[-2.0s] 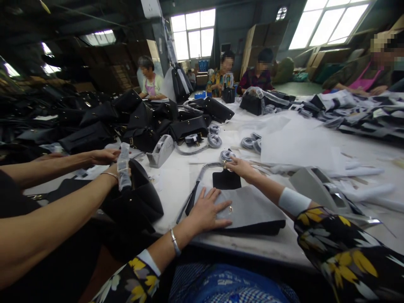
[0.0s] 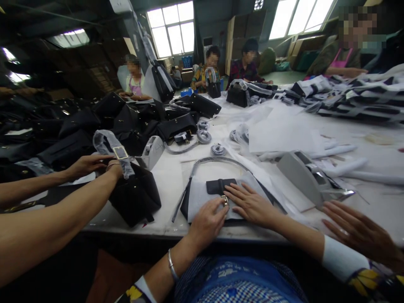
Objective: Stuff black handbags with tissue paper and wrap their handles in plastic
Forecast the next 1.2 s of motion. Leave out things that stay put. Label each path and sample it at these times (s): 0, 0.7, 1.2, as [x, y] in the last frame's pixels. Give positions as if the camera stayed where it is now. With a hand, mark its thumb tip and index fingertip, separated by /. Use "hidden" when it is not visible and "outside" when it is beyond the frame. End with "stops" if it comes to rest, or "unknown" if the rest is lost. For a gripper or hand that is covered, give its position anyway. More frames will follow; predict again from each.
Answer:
right hand: [234, 208]/[224, 194] [238, 197]/[230, 190] [275, 160]/[268, 161]

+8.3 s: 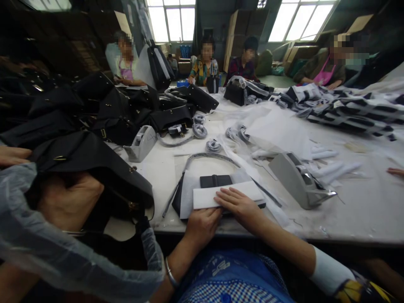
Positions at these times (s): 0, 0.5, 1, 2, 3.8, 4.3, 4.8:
white foam tube: hidden hidden hidden hidden [256, 177] [241, 229] hidden
left hand: [219, 216]/[225, 210] [217, 216]/[222, 215] [220, 217]/[224, 212] [224, 211]/[228, 195] [222, 209]/[227, 195] [185, 201]/[207, 198] [186, 170]/[201, 172]
right hand: [230, 204]/[215, 200] [221, 209]/[210, 202] [225, 208]/[212, 204] [249, 160]/[245, 160] [254, 182]/[249, 172] [248, 229]/[234, 222] [234, 221]/[222, 212]

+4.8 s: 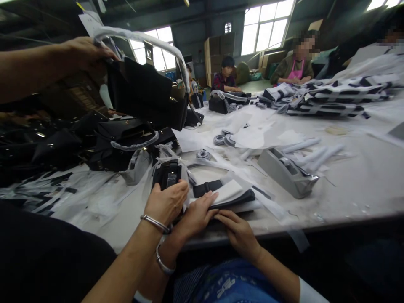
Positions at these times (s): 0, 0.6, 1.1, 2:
left hand: [173, 182]/[188, 182] [205, 214]/[214, 195] [227, 218]/[224, 201] [221, 212]/[229, 199]
right hand: [229, 223]/[214, 216] [244, 207]/[229, 199] [245, 207]/[236, 200] [250, 207]/[248, 203]

